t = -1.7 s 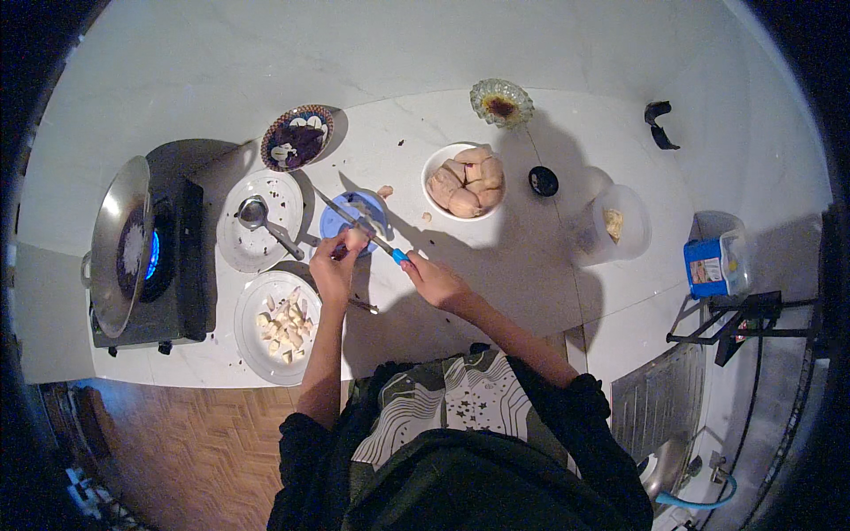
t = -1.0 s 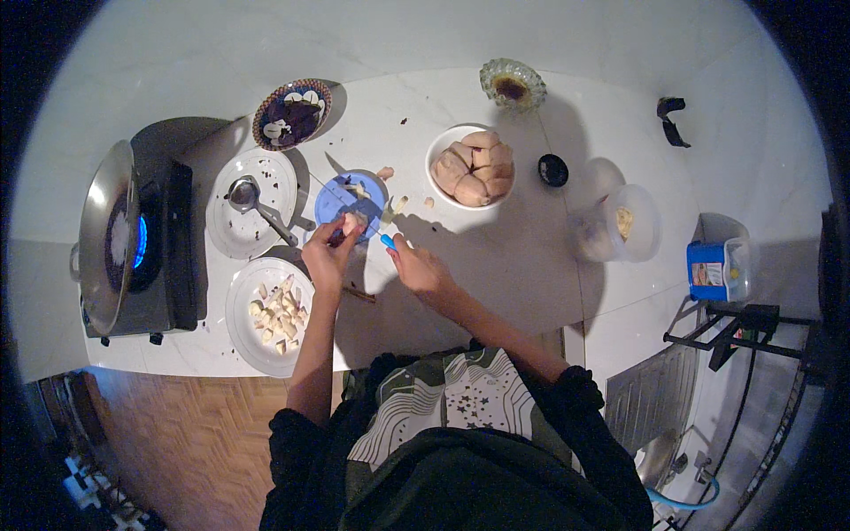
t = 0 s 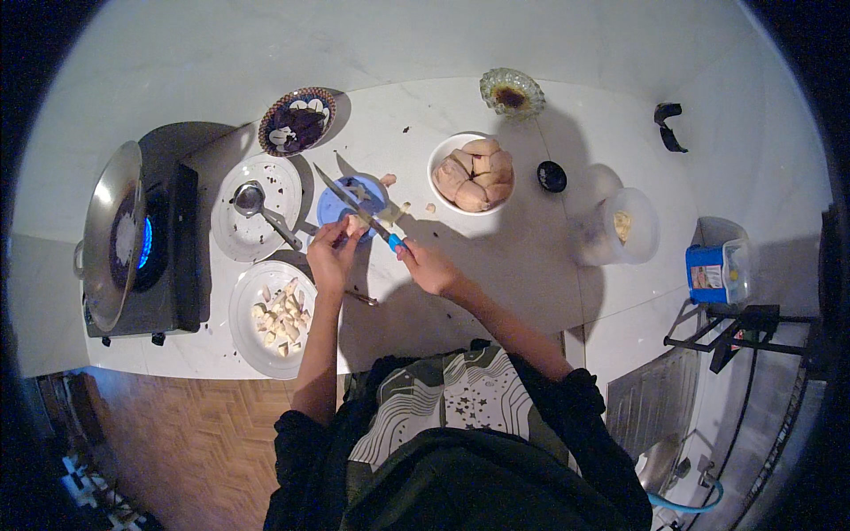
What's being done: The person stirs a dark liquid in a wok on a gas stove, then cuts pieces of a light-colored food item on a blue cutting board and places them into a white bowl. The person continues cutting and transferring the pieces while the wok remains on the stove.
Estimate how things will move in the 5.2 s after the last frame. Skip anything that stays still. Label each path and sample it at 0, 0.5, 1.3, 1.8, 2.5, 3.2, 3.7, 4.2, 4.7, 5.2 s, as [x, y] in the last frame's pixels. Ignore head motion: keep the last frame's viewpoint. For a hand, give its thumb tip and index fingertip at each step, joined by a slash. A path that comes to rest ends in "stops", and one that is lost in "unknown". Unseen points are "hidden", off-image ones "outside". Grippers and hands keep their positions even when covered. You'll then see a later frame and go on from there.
kitchen knife with blue handle: [373, 223] [371, 228] [370, 223] [366, 217] [370, 202] [403, 165] [408, 182] [394, 195] [289, 262] [353, 221]
large chunk of ginger: [356, 226] [354, 225] [355, 223] [355, 222] [352, 219] [363, 259] [367, 266] [372, 273] stops
pale ginger slice: hidden hidden [385, 214] [385, 214] [389, 212] [392, 209] [397, 224] [326, 263] [287, 311] hidden
pale ginger slice: hidden hidden hidden hidden hidden hidden hidden [392, 240] [308, 302] [276, 318]
left hand: [359, 232]/[347, 219] [357, 234]/[347, 221] [357, 231]/[346, 221] [358, 228]/[344, 219] [349, 224]/[335, 213] [365, 275]/[352, 266] [393, 238]/[387, 219] [336, 265]/[324, 248] [297, 308]/[285, 298] [274, 318]/[271, 313]
right hand: [398, 248]/[403, 252] [395, 257]/[401, 254] [387, 248]/[392, 231] [385, 240]/[390, 226] [390, 228]/[397, 220] [390, 215]/[405, 198] [402, 227]/[410, 217] [391, 245]/[398, 237] [311, 298]/[316, 294] [361, 252]/[358, 250]

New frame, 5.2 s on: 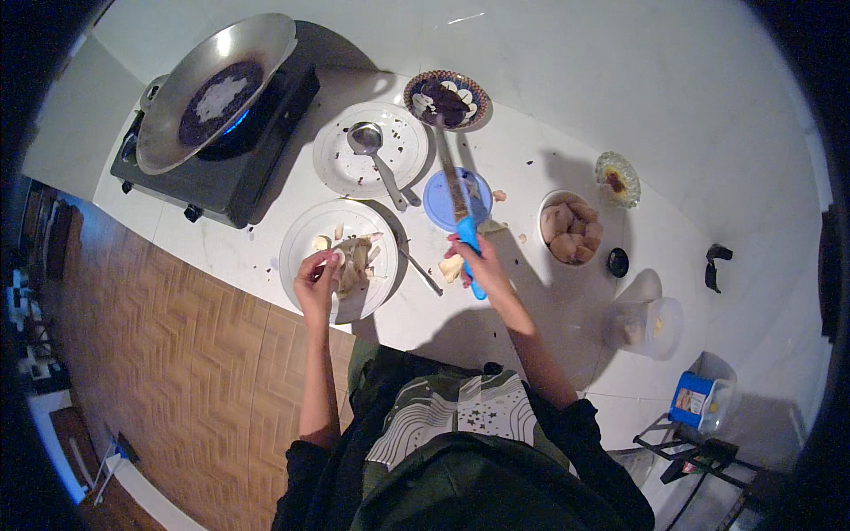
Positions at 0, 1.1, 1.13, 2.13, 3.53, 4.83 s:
kitchen knife with blue handle: [461, 212] [502, 201] [502, 202] [508, 164] [368, 208] [380, 228]
bunch of thin ginger slivers: [471, 187] [471, 187] [471, 187] [477, 202] [324, 254] hidden
left hand: [333, 257]/[331, 251] [479, 238]/[483, 228] [479, 239]/[482, 229] [465, 202]/[465, 191] [330, 264]/[322, 242] [332, 281]/[331, 273]
right hand: [455, 242]/[450, 239] [492, 243]/[500, 234] [493, 243]/[500, 235] [493, 195]/[504, 192] [352, 252]/[359, 241] [374, 265]/[385, 256]

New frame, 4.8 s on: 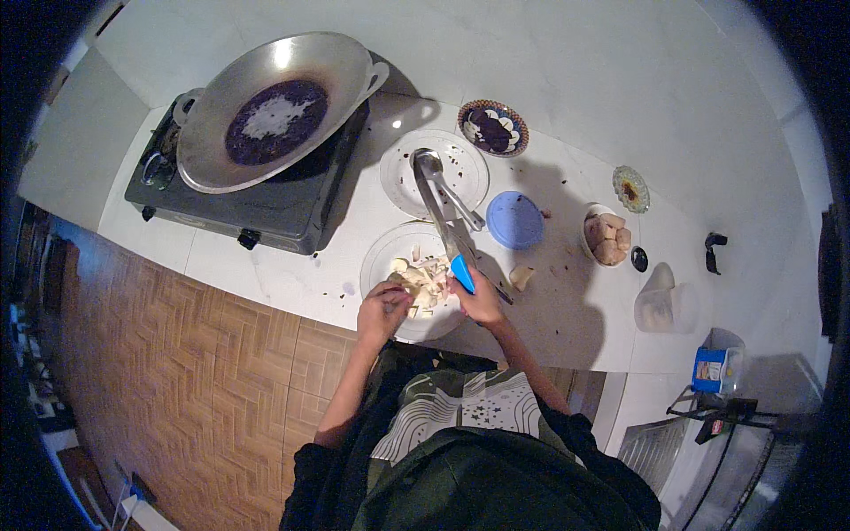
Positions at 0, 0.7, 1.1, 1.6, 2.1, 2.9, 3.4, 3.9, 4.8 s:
kitchen knife with blue handle: [452, 248] [537, 264] [560, 274] [559, 276] [444, 297] [390, 291] [387, 287] [382, 293] [379, 288]
metal ladle: [448, 191] [448, 191] [448, 191] [448, 191] [448, 191] [435, 79] [309, 112] [282, 112] [315, 119]
left hand: [409, 302]/[407, 294] [400, 300]/[399, 290] [492, 285]/[485, 283] [521, 287]/[508, 253] [447, 301]/[432, 285] [398, 311]/[385, 279] [387, 315]/[383, 281] [383, 318]/[383, 285] [377, 314]/[375, 281]
right hand: [451, 283]/[456, 274] [537, 294]/[533, 292] [561, 310]/[556, 308] [559, 305]/[556, 302] [479, 255]/[487, 243] [485, 108]/[478, 116] [327, 103]/[346, 107] [313, 106]/[327, 105] [344, 111]/[352, 112]

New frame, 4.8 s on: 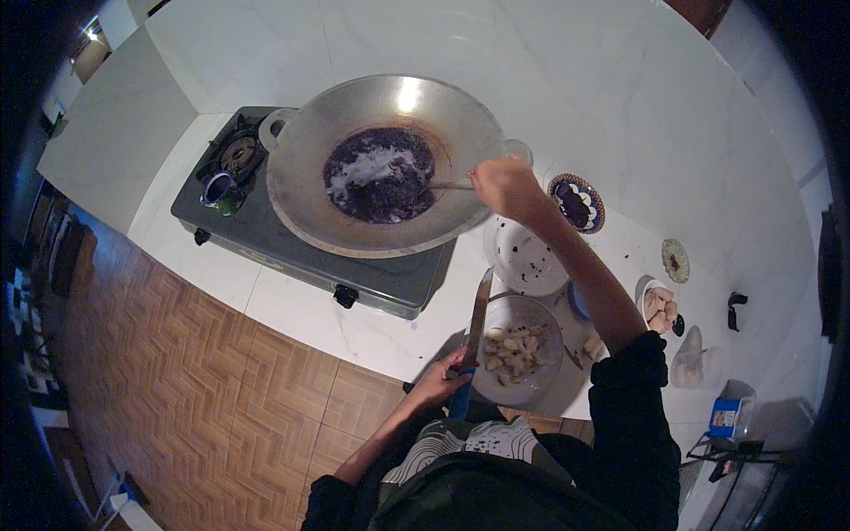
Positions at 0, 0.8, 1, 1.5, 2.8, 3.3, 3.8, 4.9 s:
metal ladle: [449, 186] [411, 192] [411, 181] [424, 187] [424, 170] [452, 141] [440, 164] [465, 131]
right hand: [475, 181]/[484, 185] [442, 186]/[453, 190] [446, 177]/[455, 181] [446, 179]/[460, 180] [448, 161]/[463, 163] [470, 138]/[483, 140] [464, 159]/[475, 160] [484, 125]/[496, 129]

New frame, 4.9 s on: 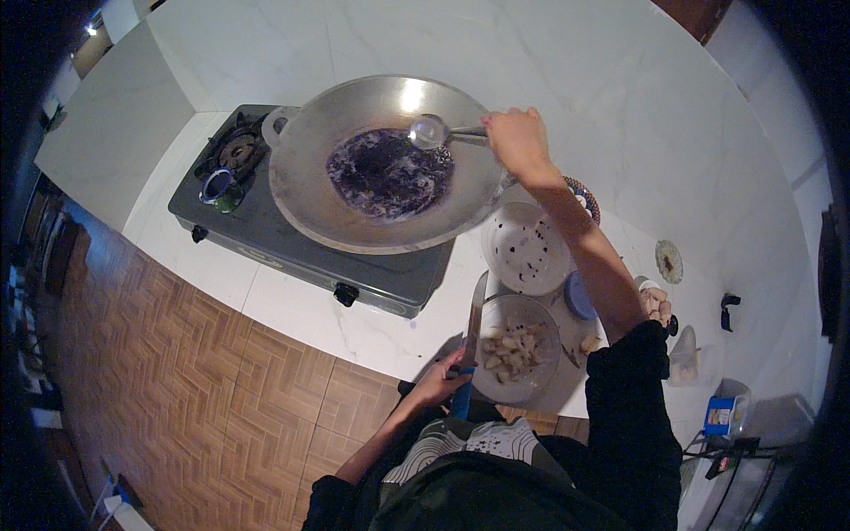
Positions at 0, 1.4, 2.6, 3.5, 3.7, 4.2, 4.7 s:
kitchen knife with blue handle: [470, 354] [478, 351] [548, 349] [612, 348] [603, 344] [602, 339] [601, 336]
metal ladle: [465, 131] [575, 147] [548, 256] stops
large chunk of ginger: [590, 342] [590, 342] [590, 342] [587, 301] [579, 296] [581, 294] [586, 294]
left hand: [468, 378]/[465, 347] [477, 373]/[471, 337] [548, 371]/[531, 345] [582, 312]/[580, 291] [577, 309]/[568, 287] [575, 301]/[573, 288] [581, 300]/[577, 289]
right hand: [484, 126]/[495, 130] [608, 184]/[604, 191] [570, 372]/[566, 352] [611, 379]/[606, 373] [609, 371]/[609, 363] [611, 363]/[609, 356] [608, 361]/[608, 354]

